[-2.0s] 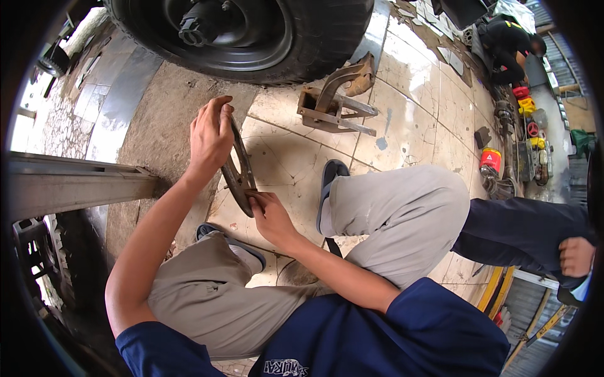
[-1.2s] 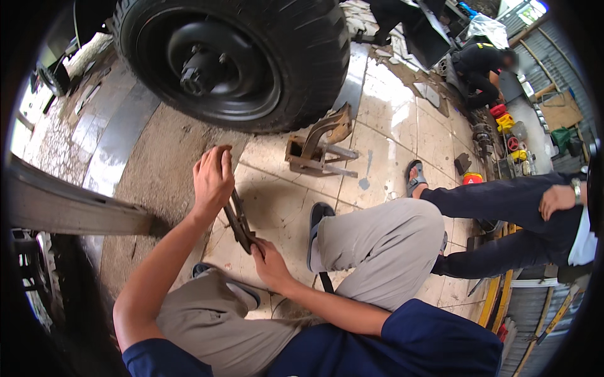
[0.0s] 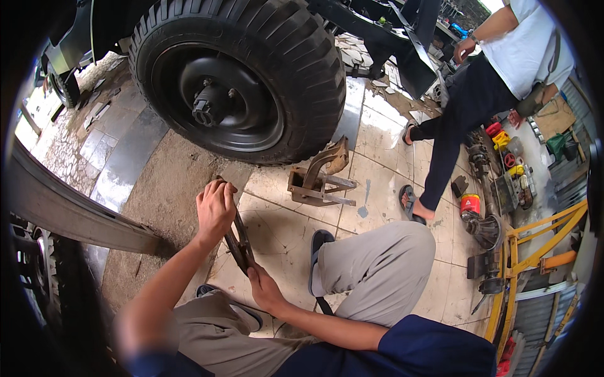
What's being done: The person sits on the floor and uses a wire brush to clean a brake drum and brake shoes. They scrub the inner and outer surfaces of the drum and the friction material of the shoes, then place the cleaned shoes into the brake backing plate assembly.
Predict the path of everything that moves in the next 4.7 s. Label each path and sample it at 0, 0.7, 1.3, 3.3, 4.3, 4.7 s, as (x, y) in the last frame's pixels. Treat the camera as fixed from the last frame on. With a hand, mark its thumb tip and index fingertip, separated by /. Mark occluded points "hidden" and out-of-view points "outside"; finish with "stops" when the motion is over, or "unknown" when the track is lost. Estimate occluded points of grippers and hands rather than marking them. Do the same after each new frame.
reddish-brown sandpaper piece: (249, 259) (249, 254) (247, 250) (276, 228) (283, 222) (266, 233)
left hand: (228, 188)/(231, 191) (243, 184)/(243, 186) (240, 179)/(241, 188) (230, 182)/(226, 203) stops
right hand: (250, 267)/(247, 259) (251, 262)/(246, 256) (251, 260)/(246, 254) (278, 238)/(276, 220) (305, 213)/(288, 208) (267, 242)/(262, 227)

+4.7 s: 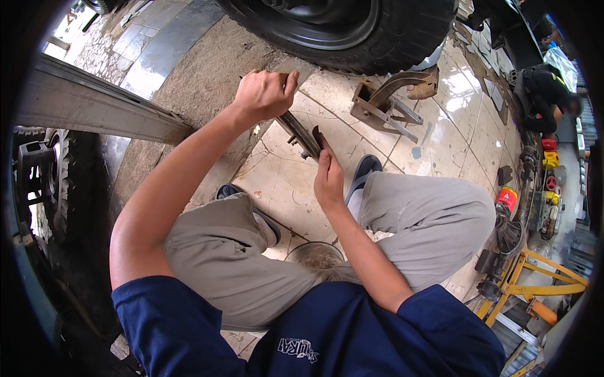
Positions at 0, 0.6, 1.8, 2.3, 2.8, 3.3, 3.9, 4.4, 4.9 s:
round metal brake backing plate: (291, 123) (292, 121) (281, 121) (277, 114) (275, 117) (285, 114) (290, 115) (287, 118) (289, 129)
reddish-brown sandpaper piece: (320, 140) (313, 141) hidden (297, 151) (292, 151) (300, 156) (305, 149) (303, 161) (305, 162)
left hand: (295, 75)/(284, 92) (298, 76)/(286, 94) (263, 75)/(256, 57) (268, 67)/(275, 54) (266, 67)/(275, 50) (281, 65)/(290, 51) (285, 61)/(294, 46) (283, 66)/(288, 51) (286, 75)/(288, 57)
right hand: (319, 151)/(317, 133) (315, 153)/(315, 135) (289, 157)/(299, 139) (293, 164)/(297, 144) (292, 168)/(293, 149) (301, 164)/(300, 149) (307, 163)/(306, 147) (303, 165)/(302, 150) (311, 171)/(307, 159)

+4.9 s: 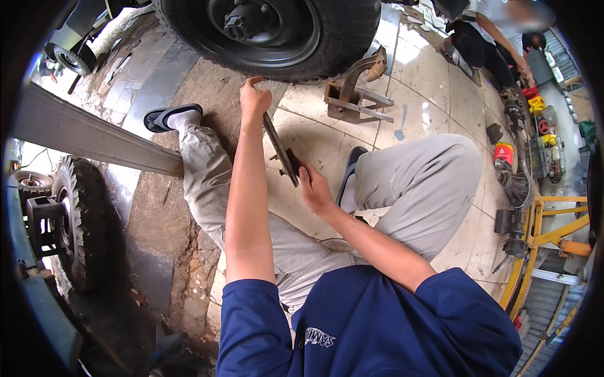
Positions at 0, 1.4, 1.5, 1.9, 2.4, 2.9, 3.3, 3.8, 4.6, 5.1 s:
round metal brake backing plate: (275, 139) (285, 141) (287, 140) (283, 135) (284, 132) (273, 127) (278, 127) (277, 127) (288, 137) (262, 142)
reddish-brown sandpaper piece: (294, 162) (317, 136) (317, 134) (300, 158) (298, 161) (289, 151) (295, 150) (295, 153) (302, 160) (391, 78)
left hand: (261, 94)/(259, 79) (276, 86)/(269, 73) (277, 86)/(270, 73) (267, 85)/(264, 70) (272, 84)/(270, 71) (265, 84)/(264, 72) (268, 84)/(264, 72) (265, 82)/(260, 73) (275, 87)/(275, 70) (241, 98)/(243, 84)
right hand: (301, 168)/(296, 160) (328, 129)/(322, 128) (322, 131)/(317, 128) (301, 167)/(298, 155) (298, 170)/(297, 157) (292, 170)/(294, 151) (297, 168)/(298, 149) (293, 164)/(296, 146) (302, 169)/(302, 152) (402, 83)/(399, 71)

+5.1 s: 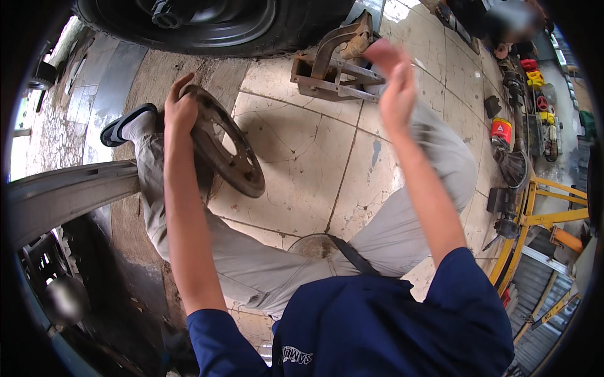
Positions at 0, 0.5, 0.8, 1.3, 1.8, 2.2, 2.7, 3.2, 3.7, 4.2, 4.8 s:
round metal brake backing plate: (225, 141) (225, 141) (217, 148) (208, 153) (220, 149) (228, 147) (227, 151) (227, 149) (231, 153) (227, 159) (227, 173)
reddish-brown sandpaper piece: (382, 57) (420, 68) (406, 69) (394, 82) (375, 104) (349, 133) (261, 181) (263, 189) (272, 188) (273, 196) (252, 207)
wooden-handled wire brush: hidden (396, 59) (393, 60) (389, 58) (434, 61) (313, 119) (299, 121) stops
left hand: (192, 94)/(194, 75) (193, 112)/(192, 88) (172, 125)/(167, 104) (166, 125)/(161, 102) (187, 118)/(187, 94) (200, 112)/(201, 88) (204, 106)/(194, 83) (196, 109)/(187, 89) (200, 113)/(184, 95) (201, 130)/(180, 116) (192, 169)/(186, 153)
right hand: (398, 65)/(394, 47) (421, 70)/(416, 66) (407, 73)/(410, 70) (402, 76)/(408, 70) (460, 83)/(466, 68) (342, 142)/(351, 121) (272, 178)/(264, 168) (267, 195)/(257, 183) (275, 197)/(267, 185) (280, 203)/(273, 196) (255, 210)/(243, 196)

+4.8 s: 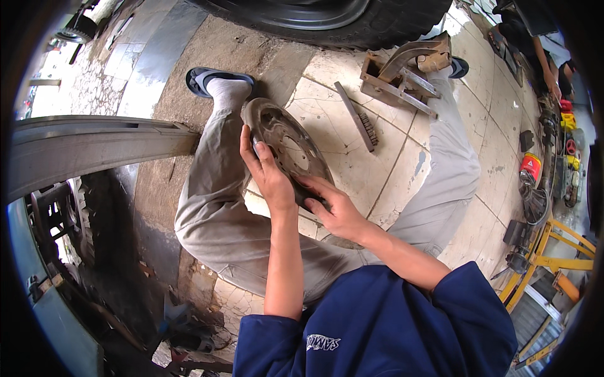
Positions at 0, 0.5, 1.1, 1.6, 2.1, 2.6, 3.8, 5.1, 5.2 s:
round metal brake backing plate: (290, 154) (299, 150) (298, 163) (315, 158) (323, 158) (333, 165) stops
reddish-brown sandpaper piece: (308, 191) (325, 160) (298, 187) (305, 193) (319, 181) (335, 178) (323, 195) (332, 177) (332, 180)
left hand: (256, 142)/(248, 125) (279, 139)/(257, 120) (267, 176)/(241, 162) (268, 183)/(273, 173) (280, 184)/(283, 176) (299, 200)/(304, 194) (307, 200)/(309, 193) stops
right hand: (310, 195)/(300, 180) (329, 169)/(319, 155) (306, 197)/(296, 183) (314, 199)/(305, 187) (326, 195)/(319, 180) (340, 191)/(335, 179) (336, 201)/(324, 188) (337, 192)/(327, 177) (336, 195)/(326, 181)

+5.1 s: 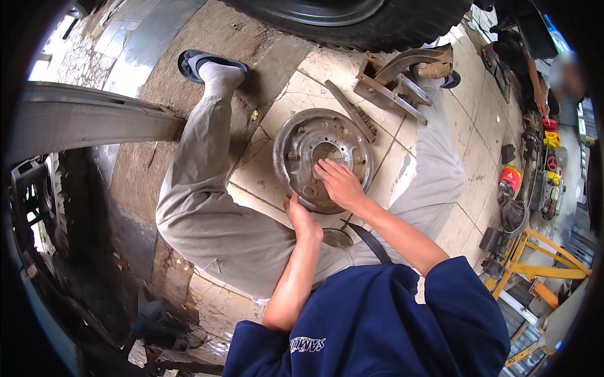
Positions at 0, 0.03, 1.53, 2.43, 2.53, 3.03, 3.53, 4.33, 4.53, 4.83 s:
round metal brake backing plate: (325, 158) (324, 158) (325, 156) (325, 156) (325, 156) (327, 157) (329, 156) (341, 130) (341, 126) (336, 125)
reddish-brown sandpaper piece: (319, 171) (318, 174) (313, 166) (310, 159) (309, 165) (310, 168) (311, 142) hidden hidden hidden
left hand: (293, 192)/(294, 184) (294, 192)/(294, 184) (295, 190)/(292, 181) (295, 188)/(291, 181) (296, 188)/(292, 181) (296, 188)/(297, 181) (294, 186)/(298, 181) (345, 124)/(329, 108) (353, 113)/(343, 87) (342, 113)/(350, 87)
right hand: (323, 186)/(313, 170) (321, 189)/(312, 174) (321, 174)/(309, 163) (310, 167)/(307, 155) (310, 173)/(305, 160) (312, 179)/(307, 164) (309, 149)/(305, 139) (334, 111)/(323, 107) (343, 110)/(336, 101) (352, 113)/(349, 103)

